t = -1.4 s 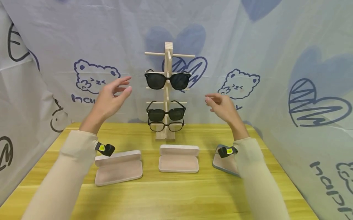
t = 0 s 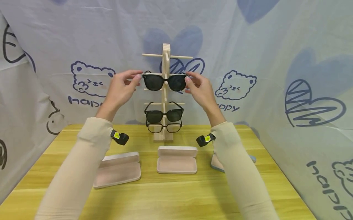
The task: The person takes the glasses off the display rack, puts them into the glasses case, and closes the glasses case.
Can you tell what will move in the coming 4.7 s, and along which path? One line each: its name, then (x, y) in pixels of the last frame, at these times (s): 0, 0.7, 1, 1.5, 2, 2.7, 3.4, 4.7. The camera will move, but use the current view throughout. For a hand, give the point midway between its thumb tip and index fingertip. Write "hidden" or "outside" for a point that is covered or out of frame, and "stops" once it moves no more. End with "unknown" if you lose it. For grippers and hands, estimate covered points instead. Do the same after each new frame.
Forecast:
black sunglasses: (165, 81) (165, 81) (165, 81) (163, 82) (162, 88) (163, 99) (164, 113) (164, 130)
left hand: (142, 76) (145, 76) (144, 75) (140, 76) (138, 83) (138, 95) (138, 107) (141, 121)
right hand: (184, 77) (184, 77) (185, 77) (184, 77) (184, 81) (186, 93) (187, 100) (184, 116)

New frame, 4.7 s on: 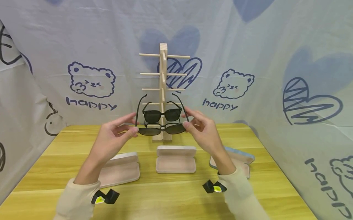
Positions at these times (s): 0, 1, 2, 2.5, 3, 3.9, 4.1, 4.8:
black sunglasses: (162, 130) (163, 131) (162, 132) (161, 133) (161, 133) (160, 133) (160, 134) (159, 139)
left hand: (139, 121) (140, 121) (140, 121) (139, 122) (140, 124) (142, 127) (142, 128) (141, 134)
right hand: (182, 115) (182, 119) (179, 124) (178, 125) (177, 125) (177, 125) (177, 125) (175, 129)

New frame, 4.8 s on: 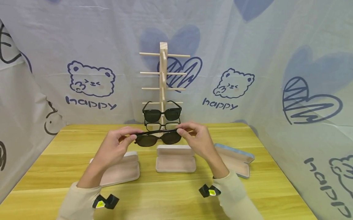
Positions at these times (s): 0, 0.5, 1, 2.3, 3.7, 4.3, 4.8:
black sunglasses: (159, 138) (152, 146) (146, 152) (122, 166) (117, 171) stops
left hand: (141, 133) (135, 140) (128, 146) (106, 162) (100, 169) stops
right hand: (176, 128) (169, 136) (164, 141) (142, 156) (138, 162) stops

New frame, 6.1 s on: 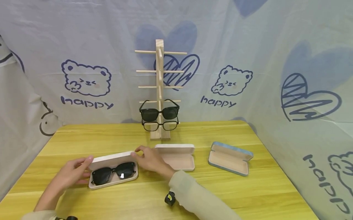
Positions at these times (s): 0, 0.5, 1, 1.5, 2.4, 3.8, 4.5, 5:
left hand: (94, 155) (95, 156) (96, 156) (97, 159) (98, 164) (98, 172) (106, 160) (119, 143)
right hand: (134, 151) (132, 151) (132, 152) (131, 155) (132, 160) (136, 166) (137, 163) (149, 147)

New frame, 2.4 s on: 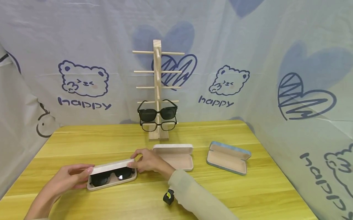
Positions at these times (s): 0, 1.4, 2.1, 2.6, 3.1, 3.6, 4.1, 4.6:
left hand: (96, 165) (96, 173) (104, 161) (117, 143) (127, 133) (132, 125) (135, 117) (140, 109)
right hand: (131, 161) (134, 166) (136, 163) (147, 147) (159, 136) (170, 132) (178, 123) (176, 111)

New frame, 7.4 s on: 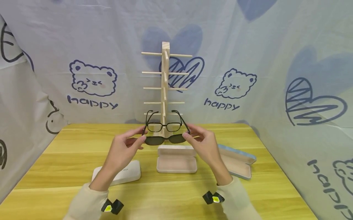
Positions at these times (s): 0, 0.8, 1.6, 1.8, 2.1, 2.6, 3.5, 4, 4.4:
black sunglasses: (166, 139) (165, 143) (165, 143) (165, 143) (164, 144) (165, 144) (164, 146) stops
left hand: (146, 130) (146, 133) (146, 133) (145, 134) (145, 133) (146, 134) (146, 136) (148, 140) (148, 142)
right hand: (183, 128) (181, 134) (179, 136) (179, 136) (178, 137) (178, 137) stops

